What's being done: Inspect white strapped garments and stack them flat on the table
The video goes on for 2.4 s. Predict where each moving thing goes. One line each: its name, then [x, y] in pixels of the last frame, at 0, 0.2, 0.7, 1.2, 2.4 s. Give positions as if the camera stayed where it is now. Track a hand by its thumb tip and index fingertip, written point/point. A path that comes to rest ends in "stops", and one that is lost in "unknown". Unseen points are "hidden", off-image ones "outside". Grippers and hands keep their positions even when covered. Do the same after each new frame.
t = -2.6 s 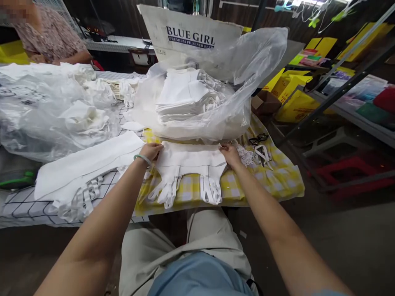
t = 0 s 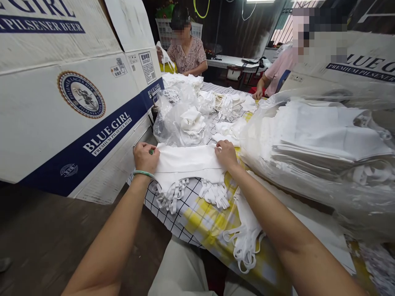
white strapped garment: [187, 162] [188, 161] [188, 159] [186, 166] [290, 226]
left hand: [157, 149]/[157, 150] [156, 148]/[158, 147] [168, 137]/[167, 133] [157, 87]/[164, 88] [264, 190]/[257, 185]
right hand: [217, 148]/[216, 147] [219, 150]/[214, 146] [220, 154]/[215, 141] [230, 184]/[223, 173] [347, 243]/[346, 242]

